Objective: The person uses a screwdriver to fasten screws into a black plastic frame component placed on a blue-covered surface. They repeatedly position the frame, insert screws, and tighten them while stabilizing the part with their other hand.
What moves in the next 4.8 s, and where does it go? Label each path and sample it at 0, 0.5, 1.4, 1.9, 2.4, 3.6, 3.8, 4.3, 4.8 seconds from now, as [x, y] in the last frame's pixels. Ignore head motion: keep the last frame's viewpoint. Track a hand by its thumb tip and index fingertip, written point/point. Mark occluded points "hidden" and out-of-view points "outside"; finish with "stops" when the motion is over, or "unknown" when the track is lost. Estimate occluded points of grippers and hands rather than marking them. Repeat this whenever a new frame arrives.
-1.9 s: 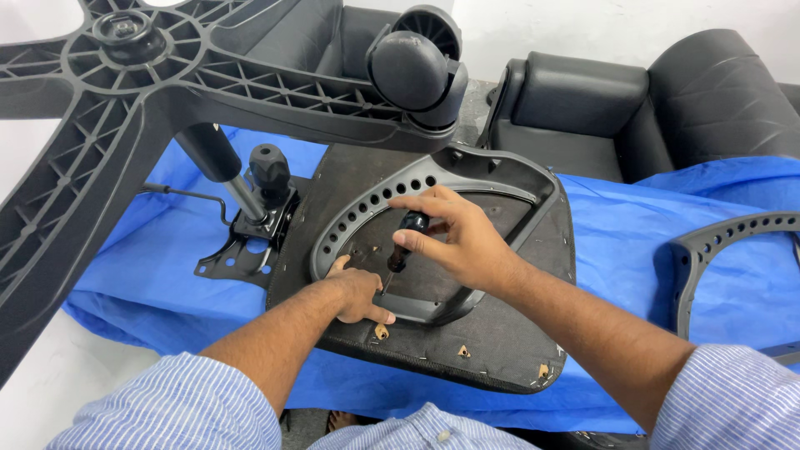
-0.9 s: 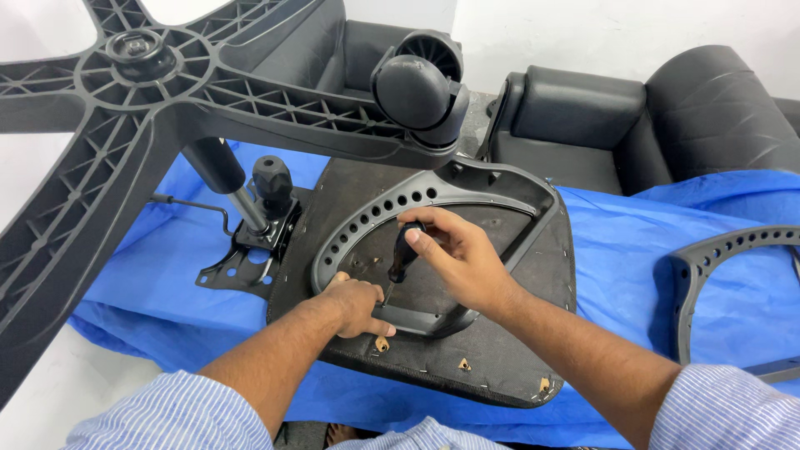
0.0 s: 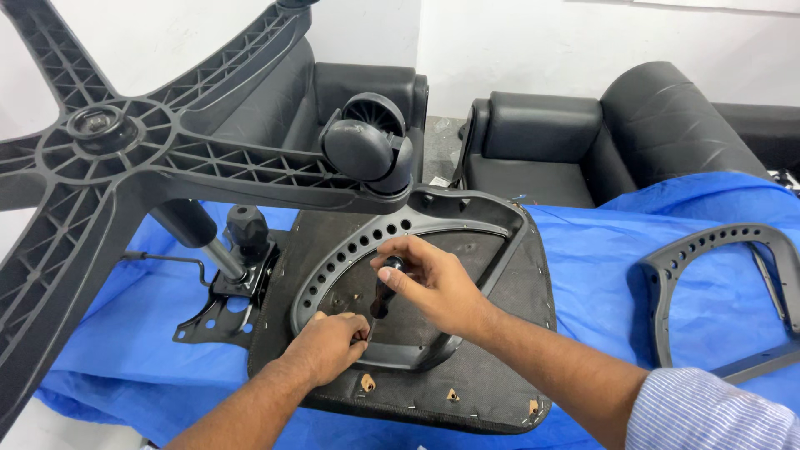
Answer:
left hand: [364, 347]/[362, 340] [365, 346]/[363, 340] [370, 349]/[368, 339] [370, 378]/[368, 337] [371, 377]/[366, 342] [370, 378]/[366, 342] [371, 380]/[366, 344] [374, 369]/[368, 332] [367, 345]/[366, 338]
right hand: [385, 276]/[379, 258] [388, 282]/[386, 257] [388, 283]/[386, 261] [382, 282]/[373, 255] [380, 287]/[366, 256] [379, 295]/[370, 259] [381, 293]/[371, 257] [393, 279]/[387, 245] [399, 279]/[393, 248]

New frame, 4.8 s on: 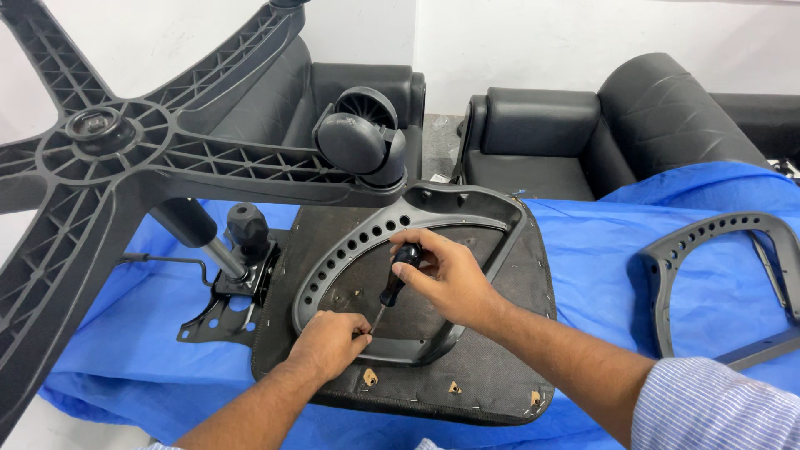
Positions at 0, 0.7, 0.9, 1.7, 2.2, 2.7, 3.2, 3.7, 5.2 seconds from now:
black-handled screwdriver: [395, 283] [413, 257] [425, 241] [412, 292] [407, 289] [371, 282] [373, 294] [372, 301] [415, 281]
left hand: [368, 338]/[367, 332] [366, 329]/[362, 329] [367, 329]/[360, 330] [371, 328]/[362, 328] [355, 323]/[351, 321] [276, 311]/[275, 315] [271, 305]/[270, 309] [269, 285]/[257, 281] [351, 306]/[333, 308]
right hand: [397, 271]/[391, 241] [427, 232]/[430, 212] [445, 216]/[450, 208] [434, 308]/[431, 283] [423, 303]/[433, 284] [391, 302]/[395, 292] [387, 318]/[392, 305] [382, 321]/[392, 306] [431, 302]/[435, 291]

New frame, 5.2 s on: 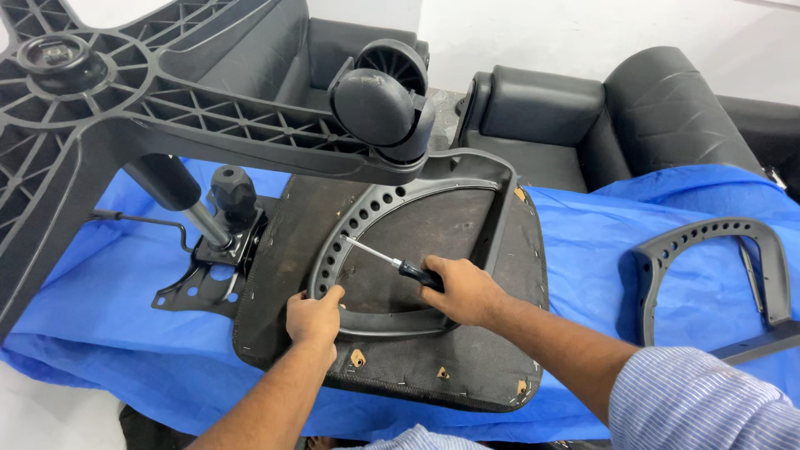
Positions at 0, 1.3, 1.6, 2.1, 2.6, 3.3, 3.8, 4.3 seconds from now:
black-handled screwdriver: [410, 270] [419, 251] [400, 262] [395, 262] [372, 259] [364, 256] [367, 261] [371, 261]
black plastic armrest frame with holes: [386, 201] [377, 198] [377, 198] [377, 200] [376, 202] [370, 202] [376, 204] [376, 204]
left hand: [340, 291]/[320, 292] [328, 297]/[331, 293] [329, 300]/[332, 295] stops
right hand: [424, 292]/[429, 282] [440, 238]/[444, 228] [420, 250]/[423, 238] [411, 255]/[415, 237] [370, 252]/[385, 233] [369, 261]/[366, 241] [359, 248]/[375, 243] [365, 252]/[384, 246]

